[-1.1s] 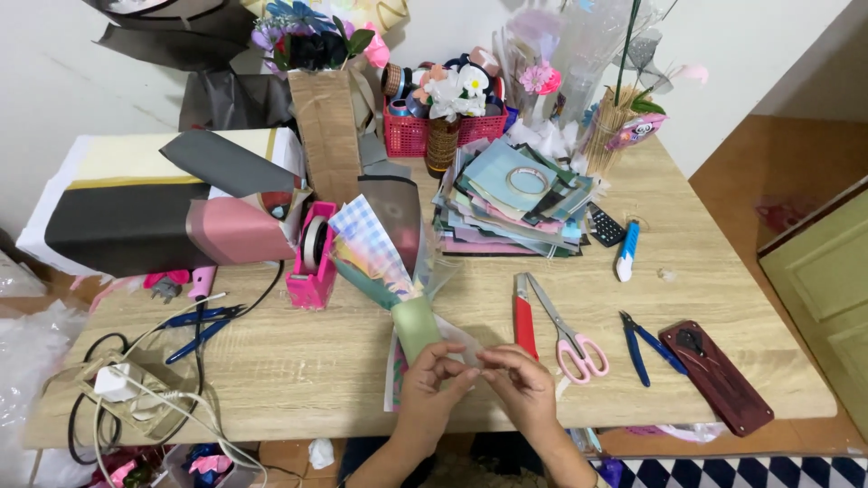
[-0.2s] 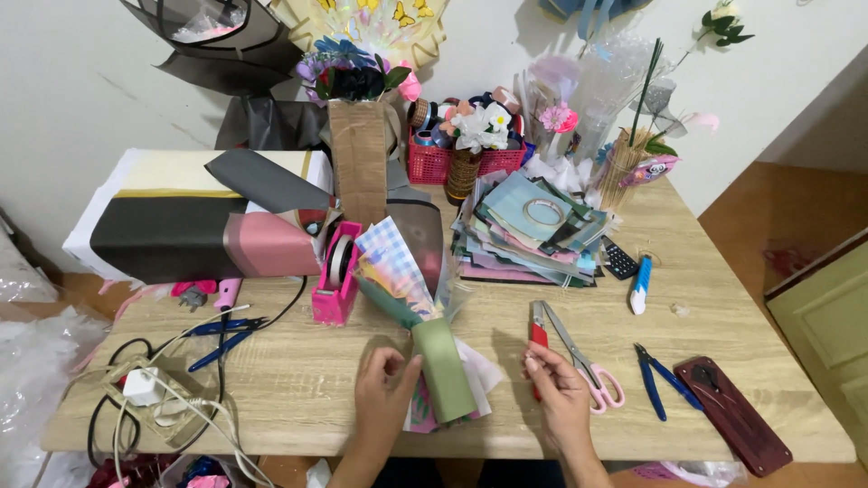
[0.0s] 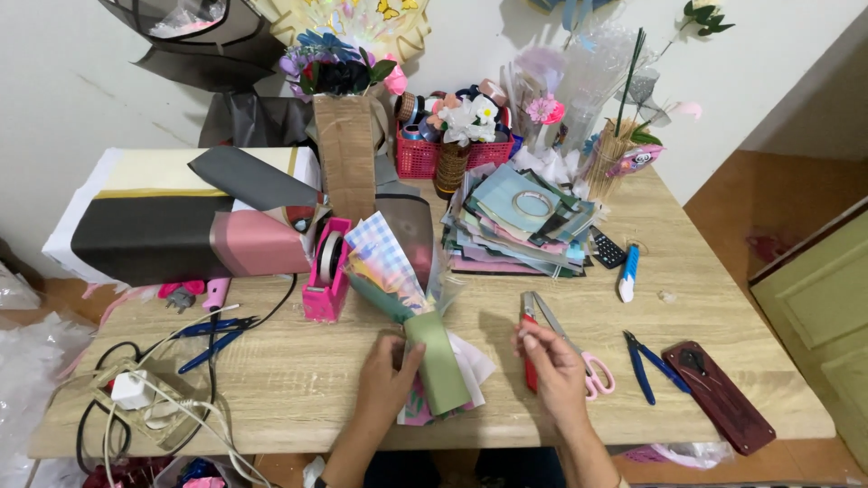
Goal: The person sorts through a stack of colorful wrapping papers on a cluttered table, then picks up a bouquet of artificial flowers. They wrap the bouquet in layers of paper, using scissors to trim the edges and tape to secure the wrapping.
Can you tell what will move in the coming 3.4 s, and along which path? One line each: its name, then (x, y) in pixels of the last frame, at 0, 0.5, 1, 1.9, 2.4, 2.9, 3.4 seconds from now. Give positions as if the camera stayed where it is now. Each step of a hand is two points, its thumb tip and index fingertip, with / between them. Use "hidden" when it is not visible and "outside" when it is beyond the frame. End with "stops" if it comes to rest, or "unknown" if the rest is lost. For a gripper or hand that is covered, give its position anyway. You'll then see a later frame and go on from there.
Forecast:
paper-wrapped bouquet: (418, 309) (428, 309) (435, 306) (429, 295) stops
left hand: (420, 346)/(408, 352) (433, 343)/(419, 340) (432, 344)/(427, 333) (426, 334)/(424, 324) (430, 335)/(427, 326) (437, 330)/(432, 324) (438, 331)/(434, 324)
right hand: (529, 343)/(522, 325) (526, 323)/(516, 310) (563, 358)/(565, 346) (661, 304)/(680, 285) (666, 291)/(685, 266) (646, 280)/(677, 261) (693, 244)/(709, 235)

